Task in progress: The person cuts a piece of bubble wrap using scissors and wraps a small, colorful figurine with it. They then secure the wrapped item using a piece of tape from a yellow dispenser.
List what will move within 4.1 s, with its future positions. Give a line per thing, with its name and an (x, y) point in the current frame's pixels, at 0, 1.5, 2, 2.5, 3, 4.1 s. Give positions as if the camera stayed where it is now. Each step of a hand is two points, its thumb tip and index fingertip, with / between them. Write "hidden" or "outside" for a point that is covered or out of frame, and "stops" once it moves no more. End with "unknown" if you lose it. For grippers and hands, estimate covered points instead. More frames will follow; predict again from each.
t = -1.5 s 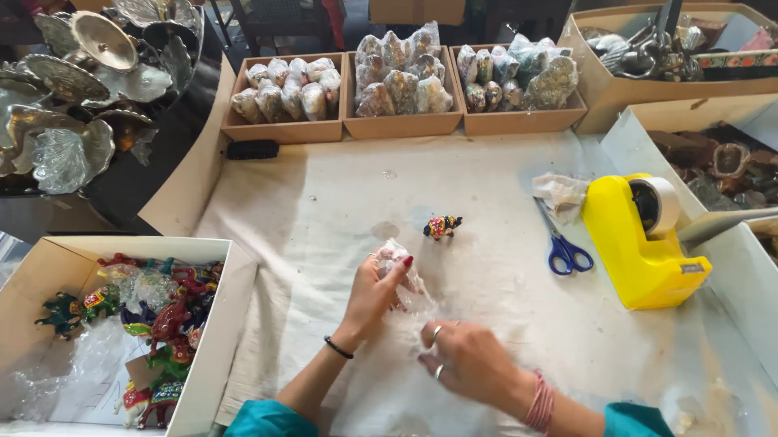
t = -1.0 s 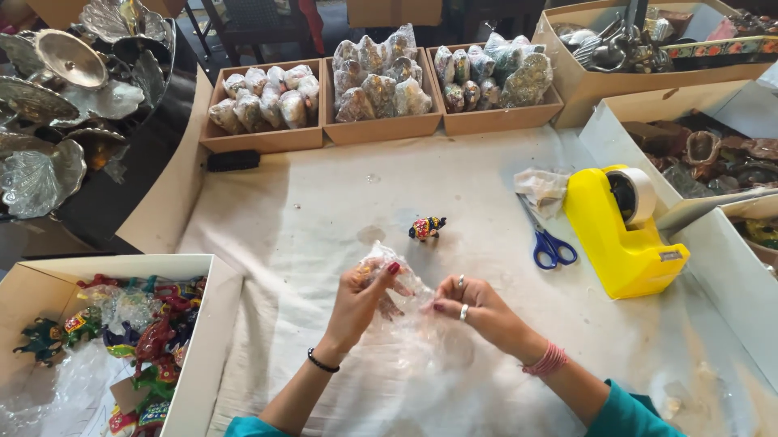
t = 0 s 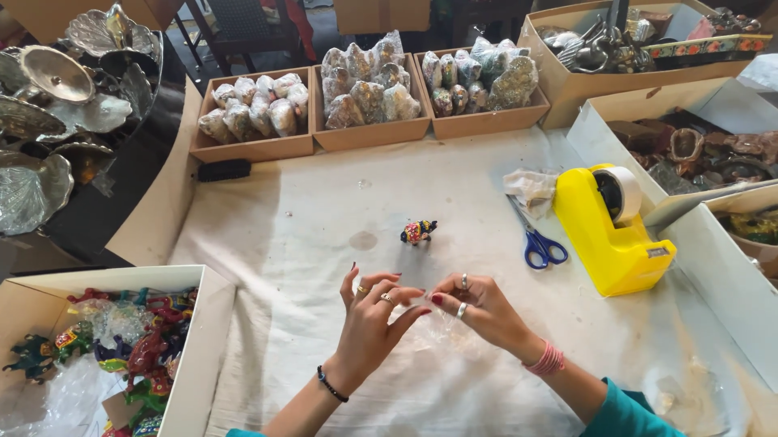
clear bubble wrap sheet: (432, 325) (434, 338) (436, 302) (410, 282) (418, 270) (428, 313)
left hand: (426, 312)/(417, 296) (421, 311)/(421, 313) (405, 302)/(400, 301) (378, 274)/(370, 276) (376, 273)/(367, 279) (397, 294)/(401, 296)
right hand: (439, 298)/(432, 299) (419, 355)/(426, 295) (460, 266)/(457, 266) (453, 287)/(447, 279) (463, 284)/(454, 271) (441, 290)/(425, 267)

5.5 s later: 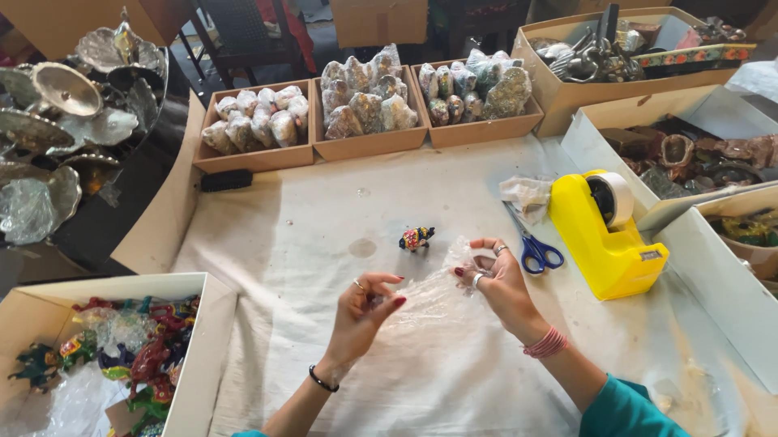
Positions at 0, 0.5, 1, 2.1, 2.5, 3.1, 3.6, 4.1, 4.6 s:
clear bubble wrap sheet: (433, 301) (424, 324) (436, 329) (405, 336) (420, 323) (411, 314) (403, 286) (403, 284) (398, 292)
left hand: (402, 301)/(398, 282) (415, 319)/(411, 293) (419, 325)/(432, 324) (399, 299)/(405, 302) (393, 287)/(394, 290) (376, 279)/(371, 288) (356, 259)/(352, 260) (352, 257)/(319, 236) (415, 329)/(431, 306)
right hand: (462, 271)/(471, 245) (429, 313)/(428, 303) (430, 299)/(431, 305) (427, 305)/(430, 301) (433, 291)/(431, 299) (443, 283)/(441, 292) (459, 266)/(453, 258) (454, 279)/(455, 251) (479, 256)/(469, 240)

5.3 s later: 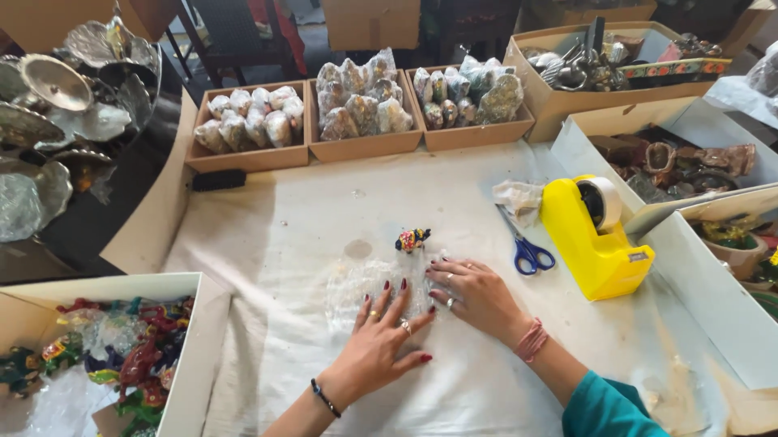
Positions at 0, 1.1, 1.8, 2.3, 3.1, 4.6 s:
clear bubble wrap sheet: (389, 291) (395, 290) (399, 289) (402, 283) stops
blue-handled scissors: (523, 245) (523, 245) (523, 245) (524, 245) (529, 312) (485, 231)
left hand: (430, 355)/(433, 308) (405, 305)/(402, 269) (418, 299)/(409, 270) (444, 311)/(428, 267) (443, 313)/(414, 263) (442, 290)/(404, 232)
right hand: (434, 294)/(430, 274) (432, 314)/(433, 258) (446, 323)/(430, 267) (525, 281)/(544, 261) (554, 326)/(544, 342) (497, 265)/(485, 253)

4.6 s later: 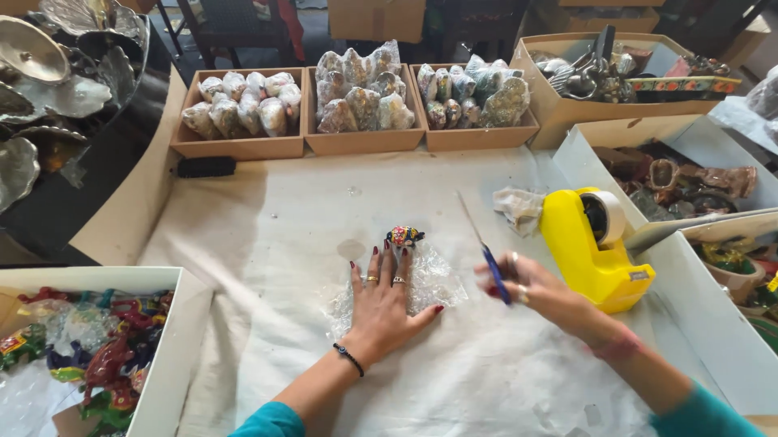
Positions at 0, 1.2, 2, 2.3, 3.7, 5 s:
clear bubble wrap sheet: (396, 286) (396, 286) (396, 286) (396, 286) (392, 270) (379, 288)
blue-handled scissors: (486, 252) (428, 189) (457, 289) (458, 289) (466, 293) (451, 282)
small black painted animal figurine: (405, 235) (418, 197) stops
left hand: (438, 309)/(402, 247) (415, 262)/(381, 221) (407, 265)/(378, 221) (398, 262)/(391, 239) (421, 279)/(426, 272) (394, 263)/(394, 260)
right hand: (496, 287)/(484, 273) (425, 205)/(443, 184) (456, 298)/(489, 322) (455, 300)/(491, 323) (465, 301)/(495, 331) (456, 300)/(484, 296)

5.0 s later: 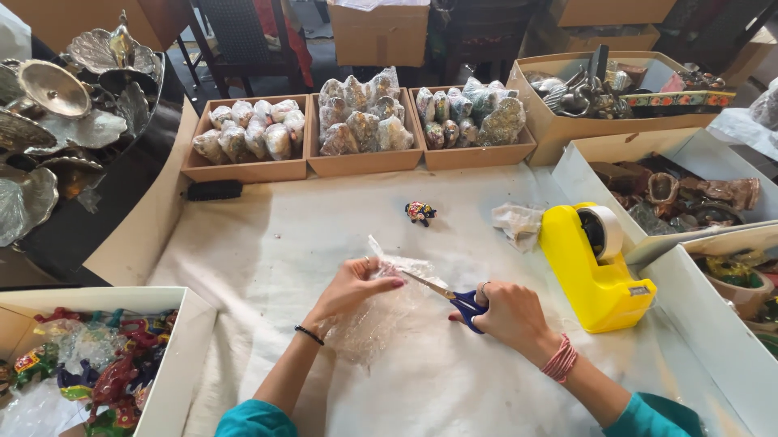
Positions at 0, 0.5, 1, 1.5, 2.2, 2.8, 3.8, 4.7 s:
clear bubble wrap sheet: (379, 303) (384, 293) (403, 293) (401, 291) (412, 299) (422, 317) (429, 321) (393, 311)
blue-handled scissors: (452, 297) (456, 305) (455, 311) (455, 311) (454, 313) (466, 308) (460, 315) (498, 272)
left hand: (395, 278)/(396, 275) (404, 286)/(412, 264) (415, 294)/(417, 247) (418, 299)/(423, 247) (432, 315)/(433, 311) (423, 296)/(426, 247) (431, 317)/(442, 258) (387, 297)/(384, 239)
right hand: (459, 315)/(487, 311) (451, 344)/(491, 335) (455, 348)/(491, 335) (458, 345)/(493, 333) (456, 349)/(485, 338) (464, 339)/(485, 334) (470, 348)/(481, 340) (522, 307)/(535, 269)

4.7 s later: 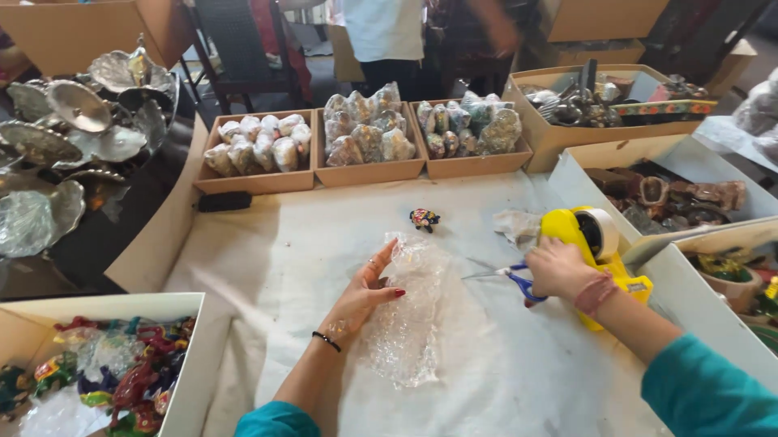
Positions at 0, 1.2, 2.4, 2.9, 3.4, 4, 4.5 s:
clear bubble wrap sheet: (407, 310) (407, 318) (430, 335) (431, 332) (427, 328) (443, 348) (446, 349)
blue-handled scissors: (506, 272) (479, 261) (415, 273) (477, 253) (488, 261) stops
left hand: (403, 295)/(397, 241) (401, 276)/(407, 258) (417, 271)/(427, 264) (418, 279)/(416, 261) (424, 283)/(424, 263) (424, 285)/(427, 279) (411, 281)/(442, 277)
right hand: (530, 304)/(541, 268) (477, 288)/(503, 281) (455, 294)/(462, 293) (513, 253)/(513, 247) (452, 306)/(465, 280) (473, 300)/(474, 294) (463, 321)/(477, 311)

